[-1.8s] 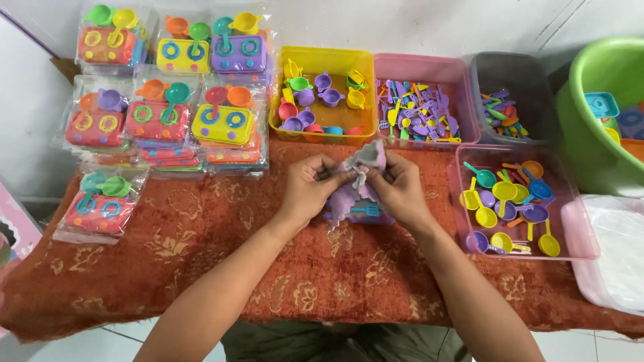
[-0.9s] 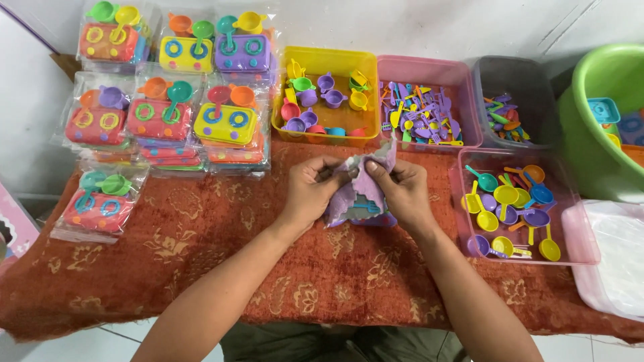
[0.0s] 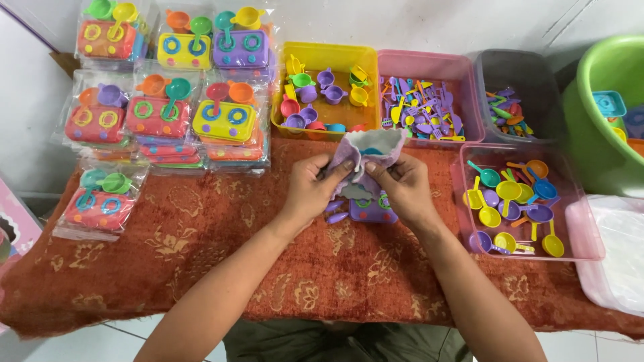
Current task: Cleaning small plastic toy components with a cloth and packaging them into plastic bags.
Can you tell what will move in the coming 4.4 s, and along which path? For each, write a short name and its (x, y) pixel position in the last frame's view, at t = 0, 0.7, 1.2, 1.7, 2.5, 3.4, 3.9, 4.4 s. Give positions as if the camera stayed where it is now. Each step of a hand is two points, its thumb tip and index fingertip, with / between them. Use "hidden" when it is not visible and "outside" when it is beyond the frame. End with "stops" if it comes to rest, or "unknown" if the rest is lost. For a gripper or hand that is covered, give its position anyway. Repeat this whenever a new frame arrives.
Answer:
purple and grey cloth: (366, 161) (361, 170) (362, 168) (355, 153) (350, 151) (342, 212) (313, 193) (278, 235)
blue toy cutlery set: (371, 154) (369, 157) (369, 158) (351, 142) (355, 140) (409, 141) (397, 149) (376, 158)
left hand: (352, 164)/(348, 169) (350, 168)/(350, 173) (353, 167)/(353, 160) (343, 156)/(340, 152) (339, 153)/(339, 161) (344, 181)/(346, 188) (295, 136)/(301, 151) (363, 184)/(356, 134)
right hand: (363, 163)/(367, 162) (356, 168)/(366, 156) (362, 164)/(370, 158) (359, 168)/(365, 167) (383, 156)/(398, 125) (423, 138)/(420, 126) (407, 142)/(404, 132) (387, 153)/(381, 148)

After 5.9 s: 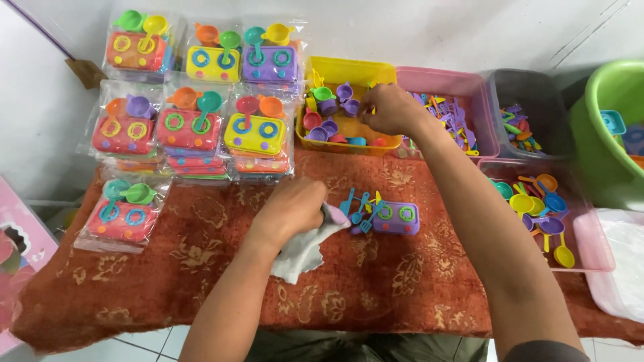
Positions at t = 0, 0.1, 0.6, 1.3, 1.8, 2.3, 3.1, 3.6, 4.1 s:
purple and grey cloth: (306, 244) (306, 245) (324, 168) (369, 148) (409, 151) (395, 164) (406, 189) (408, 182) (395, 175)
red toy cup: (378, 142) (378, 142) (373, 142) (364, 142) (374, 156) (385, 160) hidden hidden hidden
left hand: (313, 215)/(311, 213) (328, 216)/(316, 213) (322, 139)/(316, 146) (371, 141)/(368, 138) (402, 143)/(389, 138) (345, 145)/(382, 158) (394, 184)/(382, 170) (392, 174)/(385, 158) (375, 162)/(381, 155)
right hand: (363, 118)/(358, 116) (360, 127)/(354, 128) (378, 138)/(375, 141) (377, 164)/(395, 117) (412, 167)/(419, 154) (403, 169)/(402, 168) (394, 192)/(389, 192) (397, 183)/(403, 183) (404, 189)/(387, 181)

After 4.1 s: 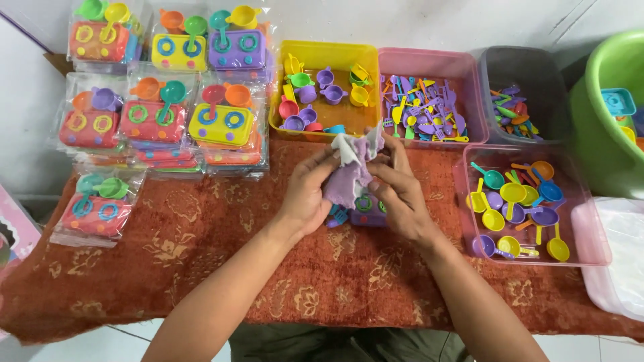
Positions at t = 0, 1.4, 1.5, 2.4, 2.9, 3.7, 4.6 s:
purple and grey cloth: (353, 167) (368, 164) (374, 167) (375, 165) (373, 167) (360, 161) (377, 157)
red toy cup: hidden hidden (370, 161) (377, 157) (368, 167) (355, 182) (361, 165)
left hand: (343, 153)/(350, 146) (366, 168)/(361, 161) (375, 180)/(363, 157) (373, 175)/(365, 153) (371, 173)/(359, 150) (350, 154)/(354, 149) (368, 177)/(362, 147)
right hand: (371, 182)/(354, 173) (382, 165)/(367, 158) (386, 163)/(372, 164) (381, 167)/(368, 163) (370, 176)/(367, 168) (361, 175)/(357, 166) (374, 174)/(359, 178)

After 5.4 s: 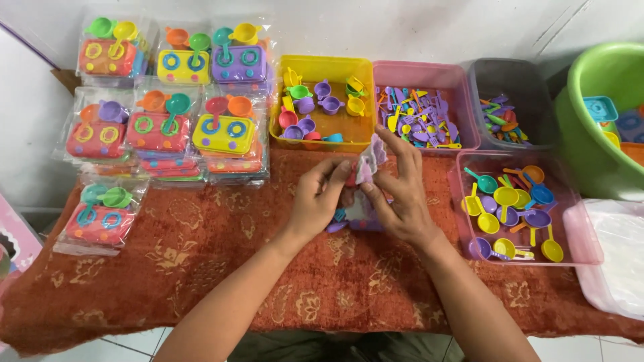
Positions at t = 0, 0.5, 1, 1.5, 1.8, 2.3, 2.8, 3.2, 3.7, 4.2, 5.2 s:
purple and grey cloth: (368, 171) (370, 168) (370, 173) (377, 167) (368, 179) (369, 184) (385, 161) (380, 168) (385, 174) (377, 187) (384, 182)
red toy cup: (352, 175) (352, 162) (356, 165) (342, 158) (358, 167) (358, 167) (358, 167) (363, 177) (357, 162) (363, 176) hidden
left hand: (350, 164)/(361, 169) (356, 167)/(353, 145) (362, 170)/(355, 161) (354, 165)/(335, 142) (362, 173)/(357, 152) (362, 186)/(362, 171) (363, 177)/(358, 149) (365, 179)/(368, 161) (354, 170)/(353, 145) (366, 184)/(372, 161) (367, 183)/(379, 178)
right hand: (364, 181)/(377, 192) (386, 168)/(370, 169) (367, 174)/(373, 170) (381, 170)/(384, 161) (376, 178)/(372, 180) (365, 171)/(366, 174) (394, 161)/(392, 157) (375, 170)/(378, 161) (384, 160)/(381, 164) (368, 190)/(364, 180) (418, 174)/(415, 165)

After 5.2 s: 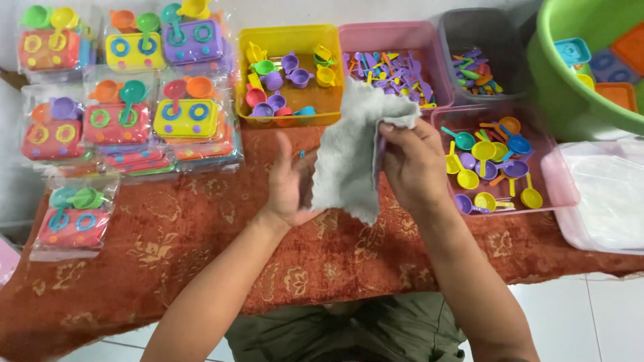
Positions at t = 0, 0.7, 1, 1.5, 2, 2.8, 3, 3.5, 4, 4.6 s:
purple and grey cloth: (354, 149) (326, 133) (300, 133) (299, 134) (311, 146) (340, 133) (342, 142) (339, 153) (343, 141) (337, 146)
teal toy frying pan: (463, 140) (463, 140) (463, 140) (465, 126) (310, 131) (334, 133) (337, 132) (345, 130) (357, 113) hidden
left hand: (335, 151)/(348, 145) (318, 151)/(328, 121) (276, 126)/(283, 112) (272, 123)/(292, 110) (302, 125)/(309, 138) (330, 135)/(331, 130) (316, 140)/(317, 169) (299, 146)/(324, 130) (315, 155)/(326, 141) (326, 152)/(323, 137)
right hand: (387, 136)/(383, 127) (504, 177)/(493, 152) (471, 145)/(462, 135) (469, 137)/(474, 121) (316, 146)/(308, 102) (341, 149)/(345, 126) (351, 138)/(349, 134) (354, 135)/(362, 124) (362, 117)/(369, 118) (342, 141)/(339, 135)

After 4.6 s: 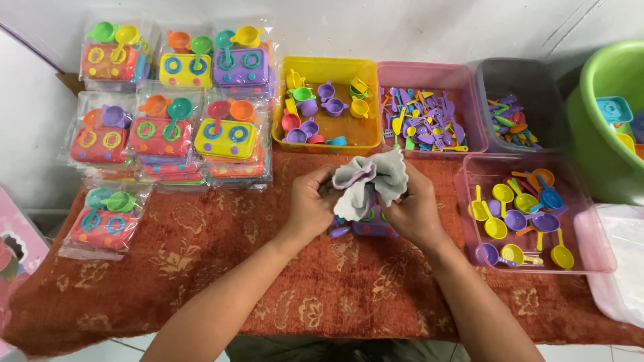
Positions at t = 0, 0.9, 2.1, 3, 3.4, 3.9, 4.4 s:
right hand: (376, 177)/(374, 171) (377, 168)/(372, 177) (376, 180)/(379, 169) (374, 181)/(377, 174) (366, 189)/(366, 177) (368, 184)/(369, 176) (374, 183)/(375, 182)

